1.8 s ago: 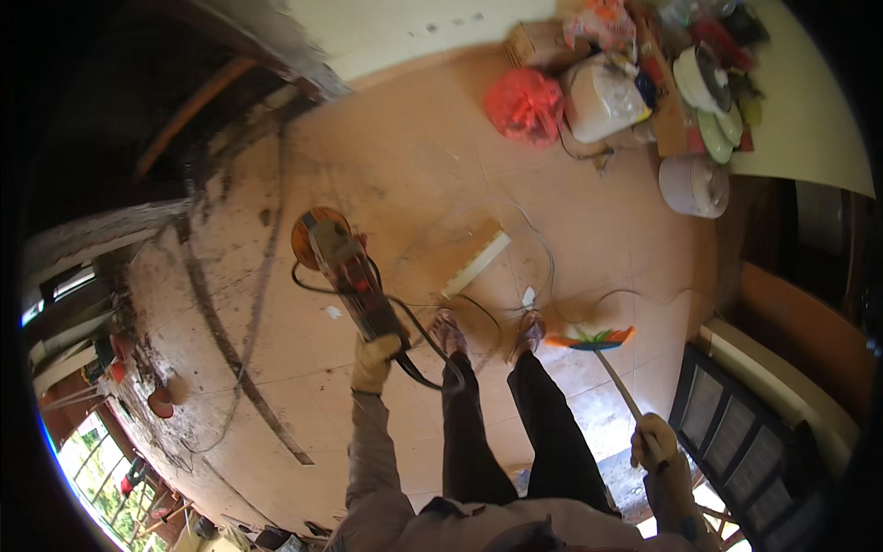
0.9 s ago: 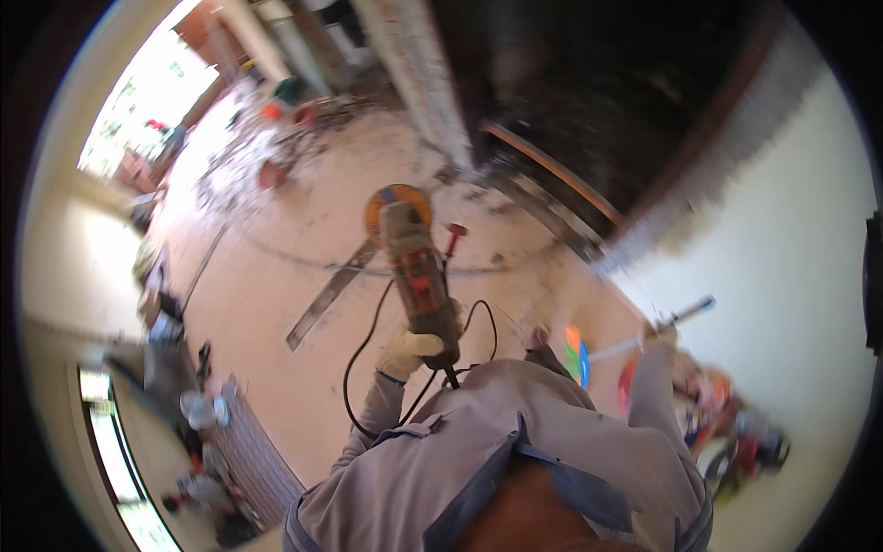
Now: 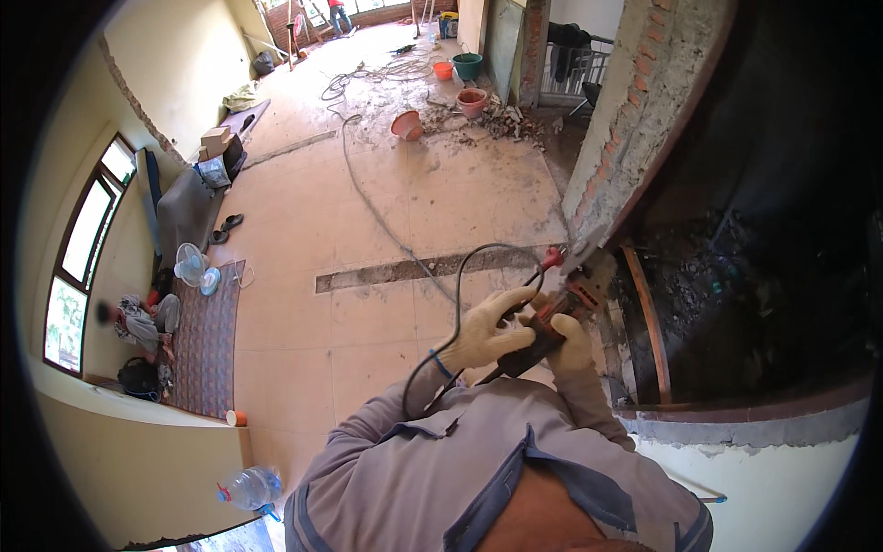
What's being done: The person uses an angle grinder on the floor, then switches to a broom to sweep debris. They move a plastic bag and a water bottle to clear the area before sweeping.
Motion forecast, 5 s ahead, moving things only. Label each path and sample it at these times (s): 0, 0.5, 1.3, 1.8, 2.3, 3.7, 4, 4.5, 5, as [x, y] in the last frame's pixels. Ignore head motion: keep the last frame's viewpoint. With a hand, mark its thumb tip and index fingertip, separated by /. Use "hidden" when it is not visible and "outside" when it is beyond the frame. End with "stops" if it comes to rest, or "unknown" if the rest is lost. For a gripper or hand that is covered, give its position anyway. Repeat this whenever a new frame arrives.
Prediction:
angle grinder with black cord: [559, 317] [603, 215] [374, 108] [478, 212] [467, 219] [294, 153] [405, 210] [503, 241] [472, 253]
left hand: [524, 343]/[527, 296] [430, 246]/[426, 201] [403, 126]/[380, 98] [466, 256]/[476, 202] [458, 286]/[486, 219] [329, 149]/[282, 125] [422, 245]/[397, 183] [490, 288]/[503, 239] [459, 264]/[468, 226]
right hand: [557, 319]/[552, 292] [607, 241]/[591, 184] [572, 303]/[565, 292] [526, 129]/[524, 108] [479, 110]/[481, 110] [517, 265]/[504, 258] [575, 119]/[571, 110] [518, 92]/[519, 88] [549, 260]/[517, 241]

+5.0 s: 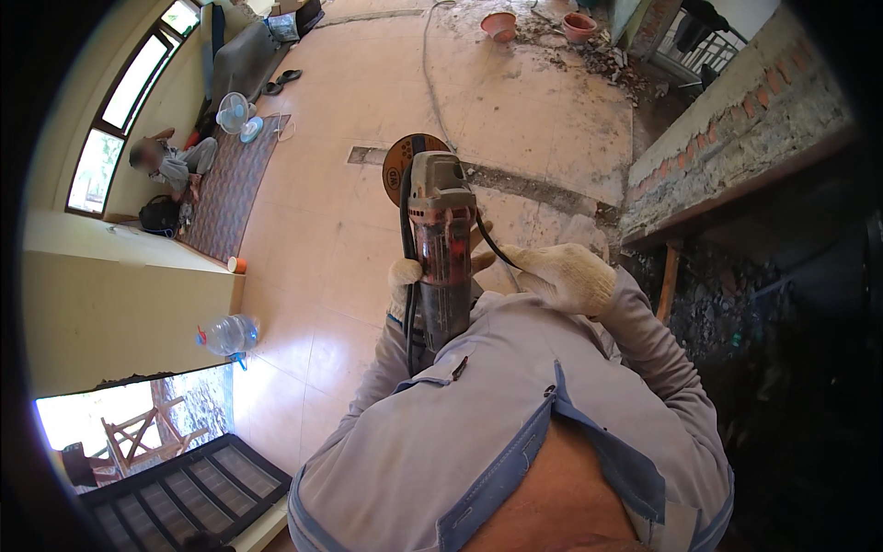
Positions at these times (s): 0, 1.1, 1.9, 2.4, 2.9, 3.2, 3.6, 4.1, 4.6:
angle grinder with black cord: [443, 248] [402, 64] outside outside outside outside outside outside outside
left hand: [413, 266]/[461, 210] [394, 89]/[415, 69] outside outside outside outside outside outside outside
right hand: [526, 279]/[505, 244] [448, 70]/[454, 76] outside outside outside outside outside outside outside

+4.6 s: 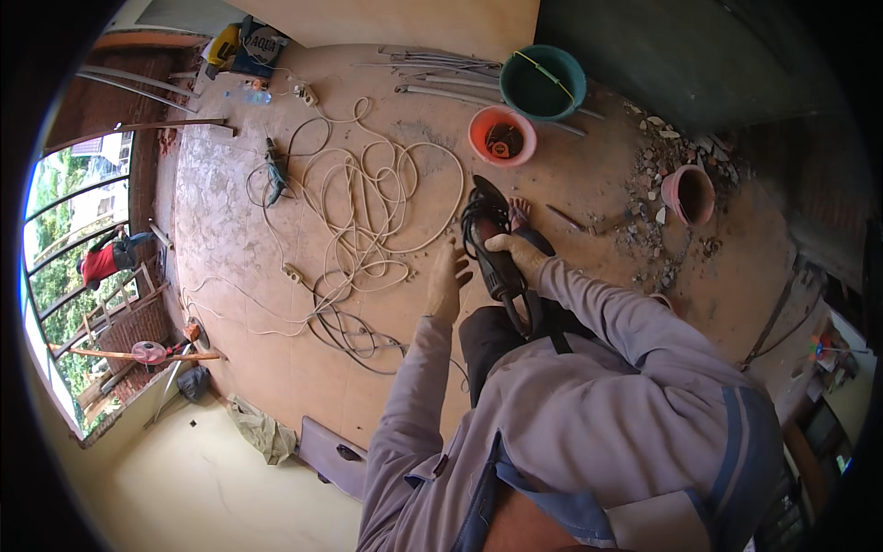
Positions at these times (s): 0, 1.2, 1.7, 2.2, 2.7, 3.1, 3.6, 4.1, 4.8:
angle grinder with black cord: [494, 246] [506, 152] [509, 147] [509, 147] [509, 147] hidden hidden hidden hidden
left hand: [447, 247]/[457, 240] [470, 308]/[464, 286] [437, 275]/[436, 259] [460, 191]/[465, 177] [584, 300]/[585, 284] [651, 321]/[651, 306] [739, 366]/[737, 357] [756, 362]/[754, 352] [815, 351]/[814, 344]
right hand: [489, 242]/[479, 246] [502, 157]/[516, 153] [526, 319]/[535, 320] [508, 372]/[506, 369] [570, 415]/[566, 411] [624, 434]/[619, 428] [633, 421]/[625, 418] [726, 433]/[723, 430] [741, 414]/[737, 414]

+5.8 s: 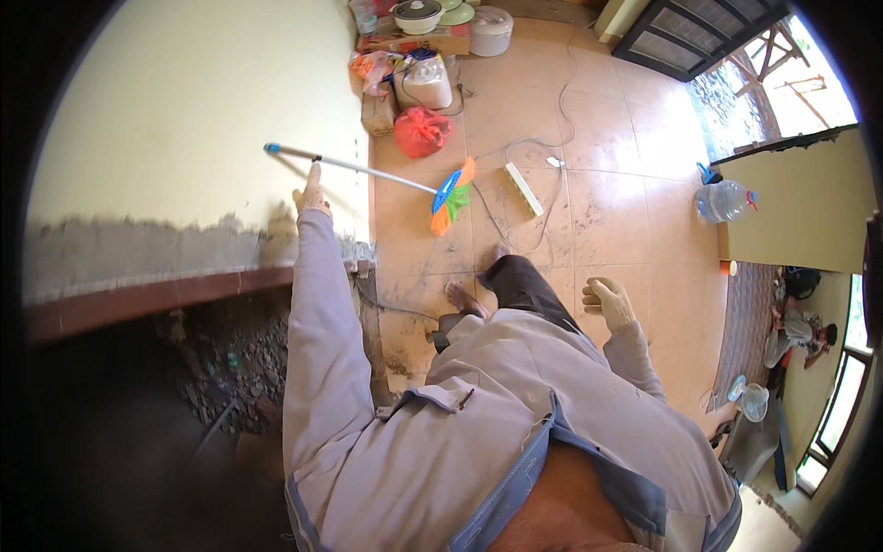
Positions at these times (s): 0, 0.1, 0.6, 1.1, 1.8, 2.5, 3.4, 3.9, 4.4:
broom with orange and green bristles: [379, 174] [378, 176] [383, 158] [554, 123] [549, 193] [527, 142] [520, 141] [506, 176] [479, 198]
red plastic bag with contents: [421, 132] [421, 132] [421, 132] [421, 132] [428, 131] [429, 121] [372, 57] [362, 43] [326, 85]
left hand: [316, 166]/[297, 191] [310, 152]/[307, 167] [310, 109]/[320, 119] [565, 104]/[561, 82] [425, 144]/[427, 124] [415, 121]/[413, 119] [354, 40]/[349, 46] [339, 24]/[339, 30] [277, 57]/[274, 66]
right hand: [594, 282]/[587, 282] [581, 266]/[573, 268] [516, 157]/[506, 173] [545, 103]/[540, 107] [530, 184]/[531, 187] [521, 131]/[521, 133] [528, 146]/[530, 145] [541, 177]/[543, 172] [511, 194]/[506, 186]

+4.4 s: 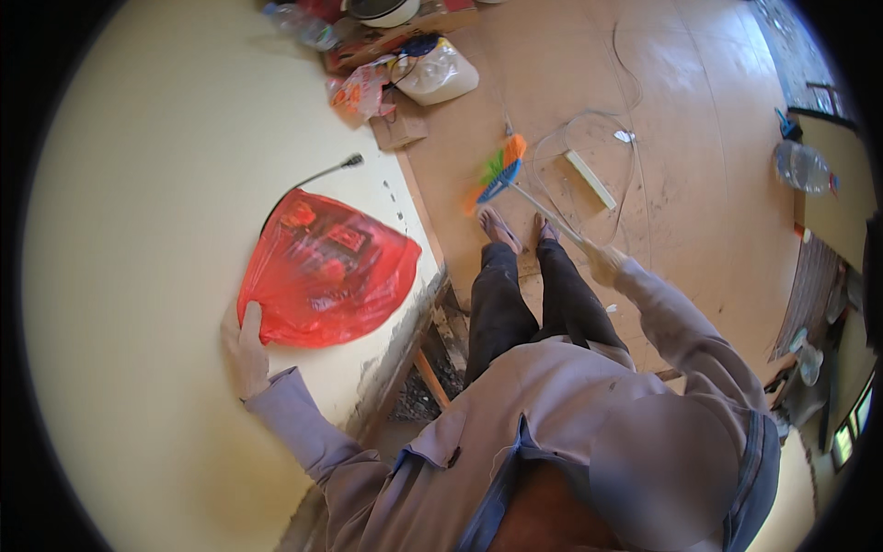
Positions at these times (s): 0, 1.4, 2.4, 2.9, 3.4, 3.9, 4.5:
broom with orange and green bristles: [545, 211] [475, 171] [518, 227] [538, 264] [530, 179] [575, 162] [573, 186]
red plastic bag with contents: [328, 272] [304, 364] [307, 371] [314, 368] [358, 309] [418, 190] [430, 173]
left hand: [251, 305]/[253, 289] [263, 414]/[269, 413] [266, 414]/[268, 413] [263, 414]/[267, 412] [308, 324]/[313, 312] [405, 200]/[398, 201] [408, 180]/[400, 169]
right hand: [584, 254]/[578, 238] [502, 206]/[497, 205] [552, 246]/[553, 249] [571, 262]/[563, 250] [575, 225]/[572, 218] [611, 242]/[610, 230] [606, 270]/[611, 246]

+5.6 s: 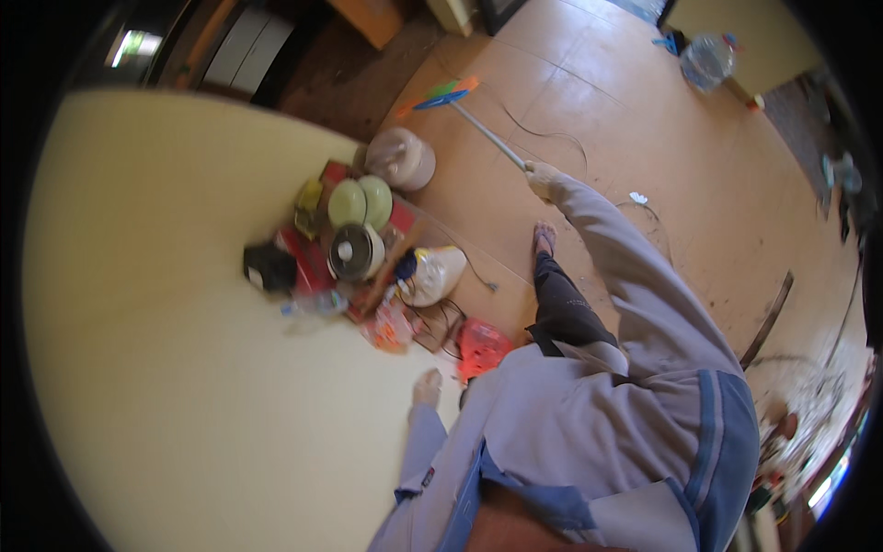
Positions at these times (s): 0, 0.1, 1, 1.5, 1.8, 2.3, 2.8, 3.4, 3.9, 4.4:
broom with orange and green bristles: [494, 138] [499, 137] [599, 388] [550, 384] [568, 392] [659, 287] [632, 277] [592, 307] [643, 375] [600, 374]
white power strip with cable: [592, 262] [592, 262] [592, 262] [592, 262] [622, 264] [576, 182] [443, 256] [451, 278] [449, 287] hidden
left hand: [440, 371]/[438, 368] [442, 362]/[440, 358] [545, 220]/[563, 211] [590, 251]/[603, 249] [605, 256]/[601, 254] [540, 175]/[517, 189] [416, 251]/[405, 261] [414, 290]/[405, 294] [409, 316]/[404, 310] [424, 361]/[419, 352]
right hand: [530, 175]/[526, 177] [537, 169]/[533, 170] [527, 453]/[525, 453] [524, 416]/[513, 423] [540, 439]/[529, 440] [639, 371]/[644, 342] [623, 312]/[622, 303] [580, 374]/[575, 375] [615, 396]/[616, 390] [592, 405]/[591, 406]

